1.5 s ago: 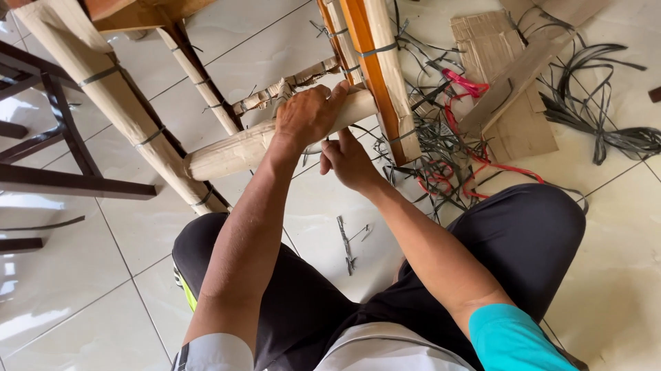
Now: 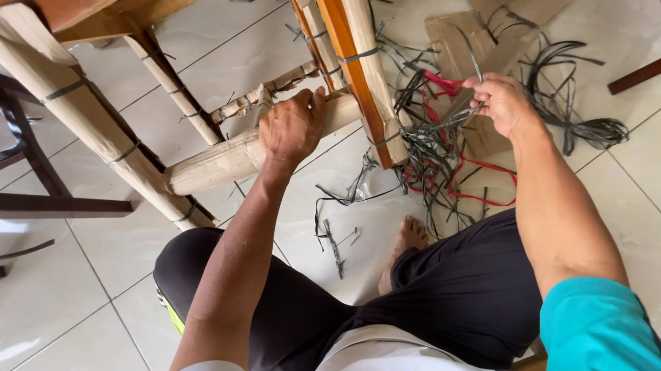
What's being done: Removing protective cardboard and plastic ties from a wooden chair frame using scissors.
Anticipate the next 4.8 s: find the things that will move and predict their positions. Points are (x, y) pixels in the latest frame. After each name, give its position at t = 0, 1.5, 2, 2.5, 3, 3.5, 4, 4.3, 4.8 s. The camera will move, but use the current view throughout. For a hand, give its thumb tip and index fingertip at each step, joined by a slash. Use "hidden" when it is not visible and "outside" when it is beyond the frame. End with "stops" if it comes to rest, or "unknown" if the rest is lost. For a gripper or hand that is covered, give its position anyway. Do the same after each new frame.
black plastic tie string: (470, 111) (337, 183) (333, 183) (333, 180) (339, 186) (337, 165) (333, 164) (333, 159) (330, 146)
left hand: (320, 91)/(314, 113) (288, 150)/(276, 126) (279, 154)/(269, 135) (295, 149)/(276, 131) (340, 118)/(349, 95) (355, 123)/(351, 101) (348, 112)/(344, 99) (330, 110)/(328, 108) (320, 87)/(319, 90)
right hand: (473, 89)/(466, 85) (327, 129)/(329, 133) (318, 125)/(323, 121) (324, 114)/(329, 100) (349, 121)/(348, 120) (348, 135)/(349, 127) (342, 140)/(346, 125) (337, 143)/(341, 121) (332, 135)/(327, 126)

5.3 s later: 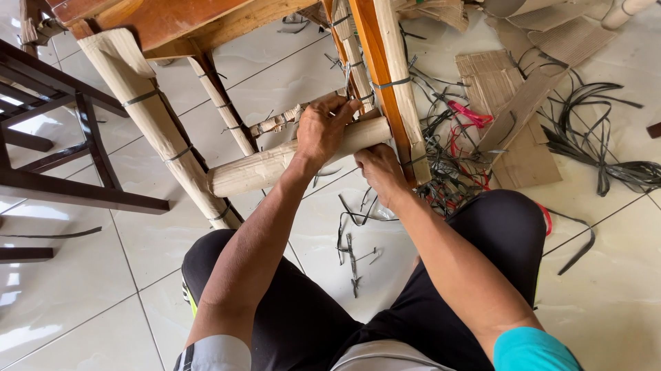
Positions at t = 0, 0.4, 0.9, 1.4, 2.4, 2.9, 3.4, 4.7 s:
black plastic tie string: (349, 108) (355, 152) (351, 145) (354, 149) (320, 181) (333, 162) (328, 157) (331, 156)
left hand: (354, 108)/(355, 118) (355, 141)/(360, 135) (354, 144)/(359, 146) (357, 155)/(360, 152) (320, 144)/(319, 142) (324, 142)/(328, 145) (321, 137)/(325, 140) (321, 145)/(325, 144)
right hand: (356, 154)/(353, 164) (358, 162)/(349, 175) (375, 164)/(365, 155) (362, 151)/(360, 145) (353, 250)/(343, 243) (338, 184)/(338, 180) (338, 164)/(334, 176) (346, 147)/(341, 142)

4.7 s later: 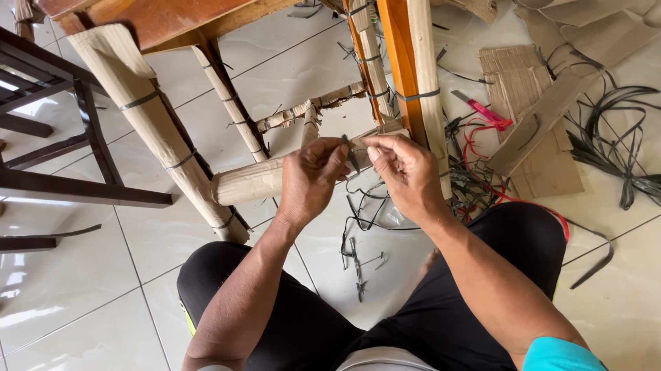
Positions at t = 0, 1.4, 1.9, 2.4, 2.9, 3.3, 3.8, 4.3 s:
black plastic tie string: (353, 160) (366, 157) (363, 152) (366, 164) (324, 186) (347, 166) (384, 161) (394, 151)
left hand: (343, 147)/(347, 145) (355, 161)/(361, 160) (353, 161)/(359, 158) (350, 157)/(356, 158) (266, 115)/(271, 115) (293, 118)/(300, 119) (350, 179)/(340, 137) (311, 186)/(294, 154)
right hand: (371, 151)/(365, 145) (374, 150)/(371, 148) (371, 154)/(367, 146) (378, 153)/(373, 148) (359, 244)/(363, 254) (352, 220)/(360, 212) (368, 166)/(368, 178) (364, 144)/(369, 169)

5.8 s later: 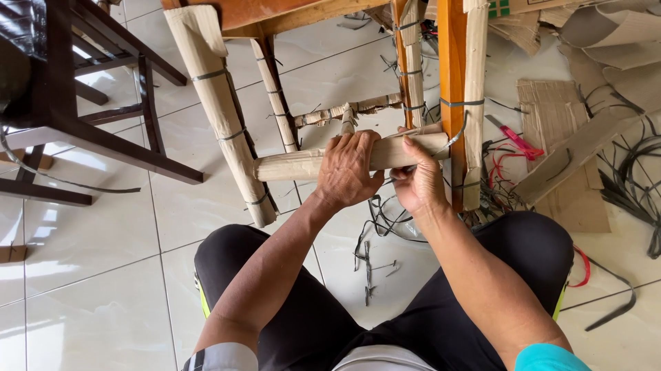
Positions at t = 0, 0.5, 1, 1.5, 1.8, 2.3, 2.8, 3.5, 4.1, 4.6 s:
black plastic tie string: (439, 150) (439, 147) (393, 166) (405, 160) (406, 157) (401, 156) (404, 157) (407, 151) (400, 157) (398, 156)
left hand: (377, 174)/(377, 140) (400, 138)/(410, 130) (401, 118)/(401, 115) (414, 118)/(412, 127) (406, 138)/(408, 140) (395, 149)/(404, 158) (412, 169)/(417, 173) (390, 177)/(385, 165) (407, 169)/(401, 173) (395, 168)/(393, 166)
right hand: (403, 134)/(405, 128) (407, 145)/(407, 147) (393, 151)/(381, 156) (398, 147)/(392, 154) (406, 167)/(393, 180) (386, 200)/(381, 217) (420, 156)/(409, 173) (418, 152)/(414, 158) (402, 180)/(400, 162) (402, 174)/(405, 171)

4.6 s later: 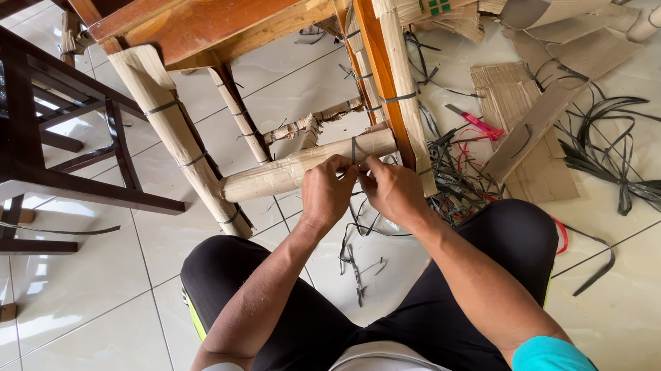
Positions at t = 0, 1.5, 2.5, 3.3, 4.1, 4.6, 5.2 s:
left hand: (354, 172)/(353, 171) (342, 148)/(338, 152) (365, 169)/(370, 168) (363, 161)/(370, 169) (354, 168)/(353, 173) (351, 183)/(352, 182) (336, 206)/(336, 208)
right hand: (362, 177)/(364, 173) (400, 156)/(402, 159) (372, 156)/(374, 160) (375, 163)/(366, 160) (384, 141)/(383, 153) (367, 173)/(370, 184) (358, 242)/(362, 246)

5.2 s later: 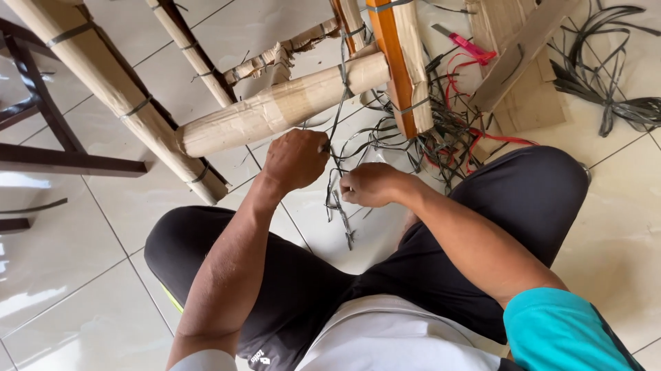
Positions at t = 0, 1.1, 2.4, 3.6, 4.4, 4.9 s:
black plastic tie string: (341, 103) (346, 86) (336, 76) (328, 61) (328, 100) (327, 103)
pink utility knife: (465, 44) (465, 44) (476, 16) outside (327, 128) (317, 152)
left hand: (322, 156)/(322, 158) (349, 98)/(338, 70) (342, 82)/(337, 87) (328, 71)/(317, 68) (314, 125)/(322, 136) (315, 134)/(323, 146)
right hand: (349, 194)/(353, 198) (406, 200)/(408, 204) (470, 53)/(474, 38) outside (347, 139)/(339, 138) (332, 160)/(333, 170)

